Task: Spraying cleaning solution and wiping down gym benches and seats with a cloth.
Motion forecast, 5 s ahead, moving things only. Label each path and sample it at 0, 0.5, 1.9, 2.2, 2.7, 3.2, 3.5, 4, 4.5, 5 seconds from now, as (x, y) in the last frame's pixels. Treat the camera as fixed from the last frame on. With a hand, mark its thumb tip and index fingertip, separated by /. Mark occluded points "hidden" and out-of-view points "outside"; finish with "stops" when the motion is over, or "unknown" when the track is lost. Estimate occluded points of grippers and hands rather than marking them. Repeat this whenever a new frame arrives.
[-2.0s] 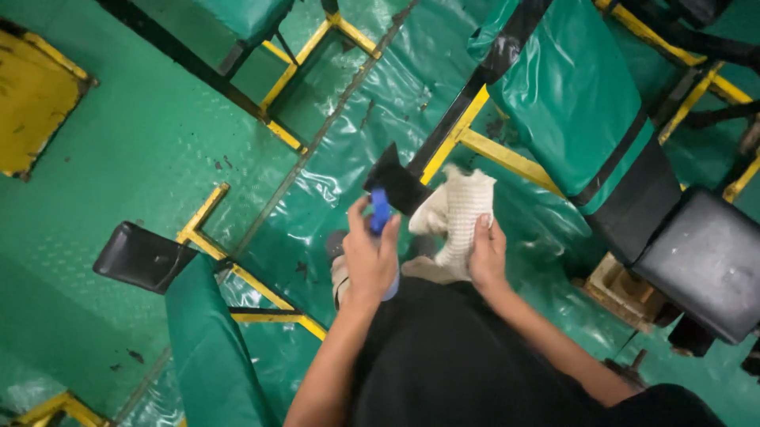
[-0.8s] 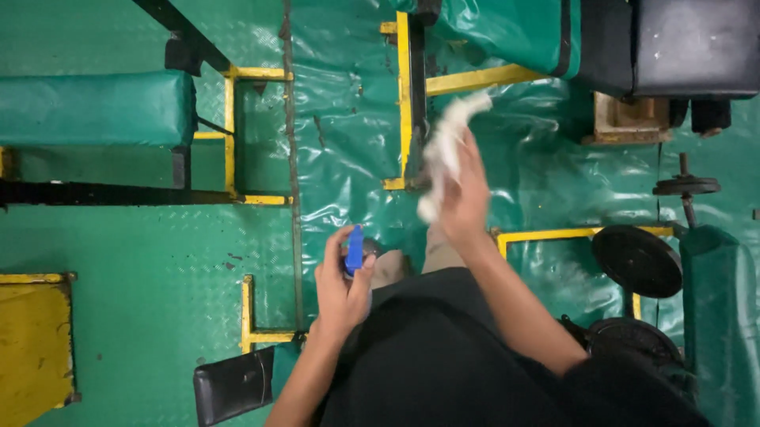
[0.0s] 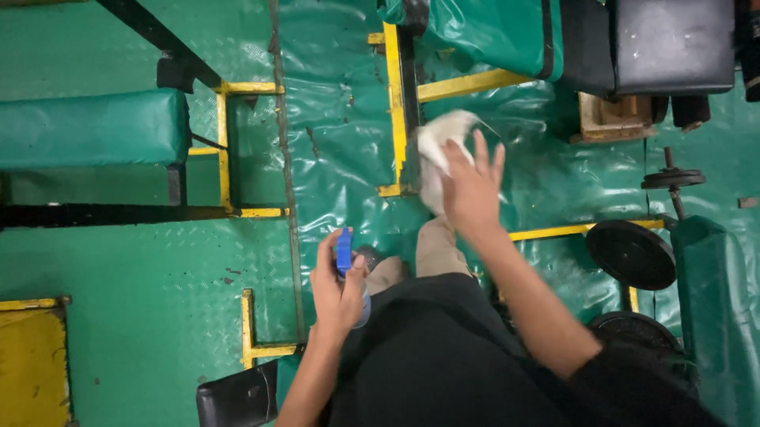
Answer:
clear spray bottle with blue trigger: (349, 273) (362, 274) (433, 249) (402, 246) (350, 241) (347, 189) (371, 176) (338, 234) (333, 222) (356, 192)
cream cleaning cloth: (439, 154) (443, 186) (441, 157) (452, 227) (439, 74) (390, 50) (397, 85) (463, 103) (404, 103) (408, 82)
left hand: (359, 258)/(346, 231) (373, 260)/(358, 232) (430, 225)/(411, 205) (402, 227)/(387, 199) (359, 220)/(348, 194) (346, 169)/(333, 147) (376, 155)/(364, 131) (345, 212)/(337, 190) (337, 199)/(328, 178) (357, 171)/(343, 151)
right hand: (446, 176)/(446, 146) (465, 191)/(455, 190) (444, 197)/(437, 173) (458, 239)/(440, 219) (426, 114)/(432, 109) (389, 64)/(385, 53) (398, 116)/(389, 99) (467, 89)/(463, 83) (389, 117)/(422, 68) (403, 58)/(403, 68)

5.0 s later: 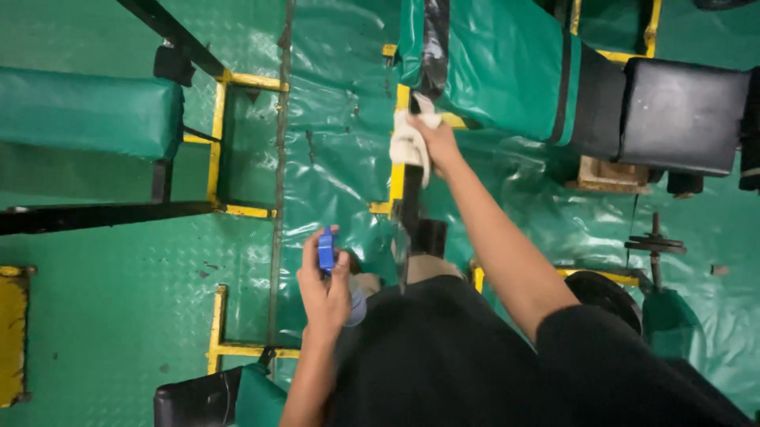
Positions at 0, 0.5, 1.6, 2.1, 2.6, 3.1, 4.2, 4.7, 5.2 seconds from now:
clear spray bottle with blue trigger: (338, 274) (313, 301) (392, 191) (370, 167) (337, 252) (355, 256) (335, 286) (304, 315) (316, 322)
cream cleaning cloth: (412, 138) (449, 168) (492, 206) (404, 177) (415, 185) (408, 131) (403, 121) (411, 200) (422, 276)
left hand: (344, 253)/(333, 228) (321, 277)/(314, 254) (422, 178)/(402, 175) (383, 109)/(372, 107) (346, 207)/(342, 211) (367, 218)/(362, 213) (342, 249)/(342, 245) (316, 281)/(315, 273) (339, 298)/(335, 283)
right hand: (411, 116)/(410, 121) (432, 185)/(449, 157) (500, 197)/(494, 198) (419, 196)/(393, 187) (428, 212)/(411, 182) (420, 116)/(411, 122) (396, 150)/(394, 143) (433, 211)/(430, 202) (410, 301)/(414, 292)

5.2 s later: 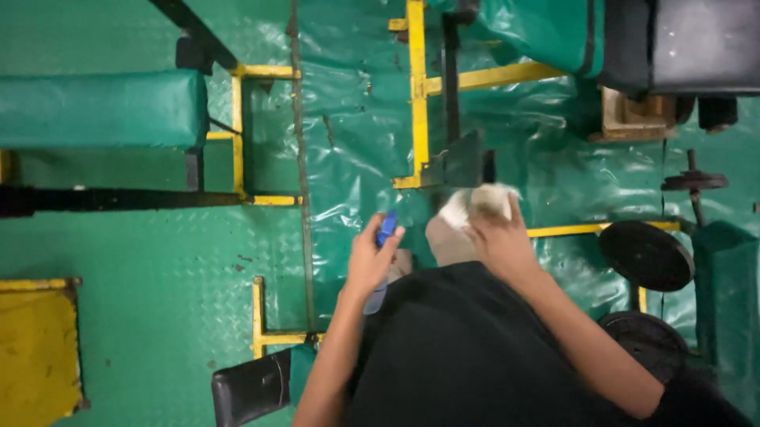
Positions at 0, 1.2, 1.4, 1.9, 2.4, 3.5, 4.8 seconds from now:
clear spray bottle with blue trigger: (380, 259) (589, 233) (636, 230) (628, 263) (381, 286) outside outside
cream cleaning cloth: (479, 205) (624, 200) (670, 191) (618, 161) (311, 194) outside outside
left hand: (401, 230)/(393, 220) (625, 231)/(614, 217) (675, 218)/(665, 206) (652, 241)/(626, 227) (381, 362)/(319, 212) outside outside
right hand: (469, 231)/(471, 223) (650, 194)/(594, 192) (660, 178)/(615, 164) (635, 276)/(667, 227) (404, 308)/(395, 236) outside outside

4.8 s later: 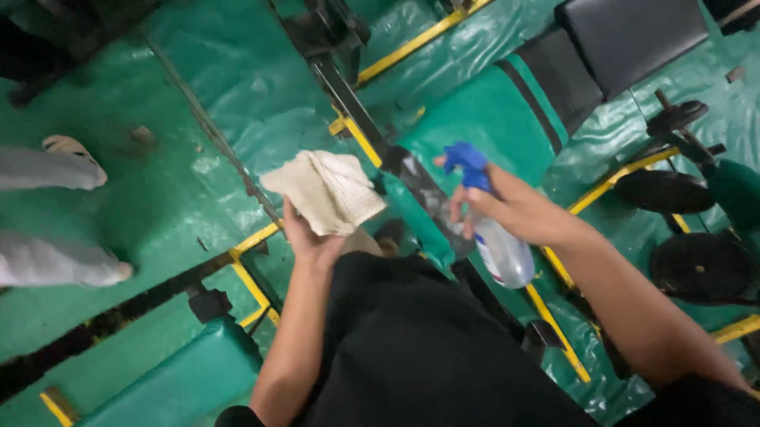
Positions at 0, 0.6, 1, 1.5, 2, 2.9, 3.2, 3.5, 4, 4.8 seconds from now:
clear spray bottle with blue trigger: (489, 223) (439, 172) (442, 169) (446, 175) (442, 172) (441, 174) (431, 161) stops
cream cleaning cloth: (325, 190) (300, 126) (368, 116) (358, 88) (351, 74) (361, 86) (366, 116) (357, 76) (351, 76) (384, 110)
left hand: (288, 188)/(317, 163) (278, 122)/(295, 111) (369, 151)/(374, 126) (369, 112)/(365, 102) (358, 90)/(355, 82) (358, 106)/(353, 98) (380, 143)/(380, 128) (359, 85)/(352, 84) (354, 87)/(352, 75) (380, 134)/(383, 122)
right hand: (465, 193)/(443, 168) (394, 124)/(397, 137) (400, 125)/(397, 132) (409, 125)/(406, 133) (408, 125)/(406, 133) (404, 122)/(403, 138) (394, 114)/(401, 125) stops

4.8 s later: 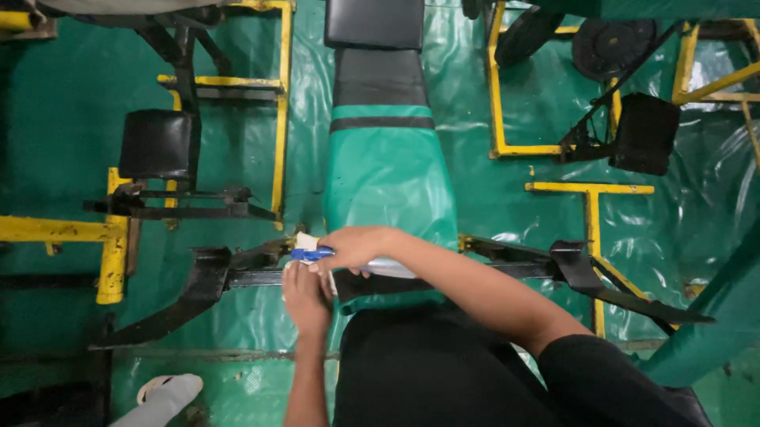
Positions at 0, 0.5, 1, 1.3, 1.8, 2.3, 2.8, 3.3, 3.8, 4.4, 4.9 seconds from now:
clear spray bottle with blue trigger: (366, 262) (366, 259) (348, 255) (352, 262) (376, 262) (374, 258) (377, 257) (373, 258) (372, 255) (299, 269) (251, 300)
cream cleaning cloth: (306, 257) (303, 267) (264, 318) (269, 317) (257, 272) (288, 266) (297, 266) (267, 282) (219, 337) (112, 286) (143, 264)
left hand: (322, 273)/(314, 265) (330, 274)/(319, 265) (236, 320)/(253, 299) (237, 323)/(246, 295) (274, 291)/(263, 291) (318, 282)/(304, 268) (324, 270)/(314, 266) (269, 295)/(265, 294) (193, 342)/(203, 353) (76, 292)/(91, 263) (97, 260)/(126, 237)
right hand: (312, 271)/(324, 261) (314, 267)/(325, 261) (292, 266)/(308, 260) (293, 279)/(312, 271) (318, 284)/(337, 271) (318, 274)/(333, 267) (320, 273)/(335, 266) (321, 270)/(334, 266) (318, 269)/(333, 265) (237, 279)/(251, 264) (186, 295)/(199, 298)

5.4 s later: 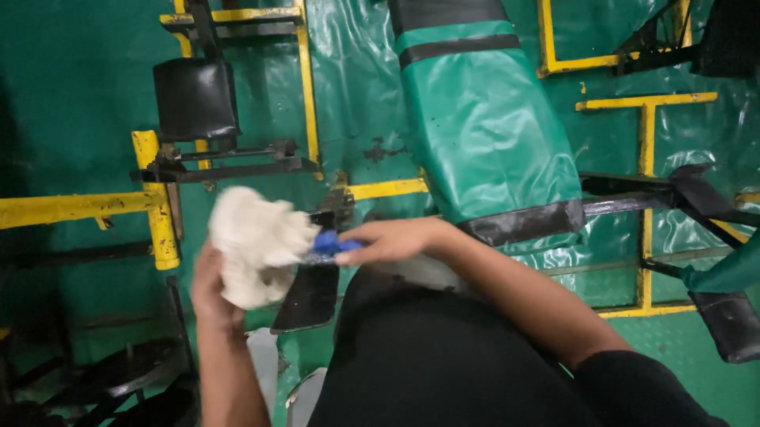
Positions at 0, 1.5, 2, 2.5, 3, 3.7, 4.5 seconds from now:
clear spray bottle with blue trigger: (394, 260) (414, 243) (416, 240) (416, 235) (420, 229) (392, 211) (376, 217)
cream cleaning cloth: (255, 243) (305, 224) (229, 234) (285, 201) (317, 217) (322, 236) (302, 235)
left hand: (230, 256)/(240, 226) (309, 230)/(283, 226) (214, 218)/(221, 209) (277, 211)/(293, 208) (322, 236)/(286, 212) (313, 240)/(294, 235) (289, 226)/(276, 229)
right hand: (343, 262)/(337, 260) (378, 210)/(363, 217) (380, 204)/(365, 211) (383, 199)/(367, 205) (386, 194)/(370, 198) (362, 214)/(360, 202) (348, 225)/(343, 210)

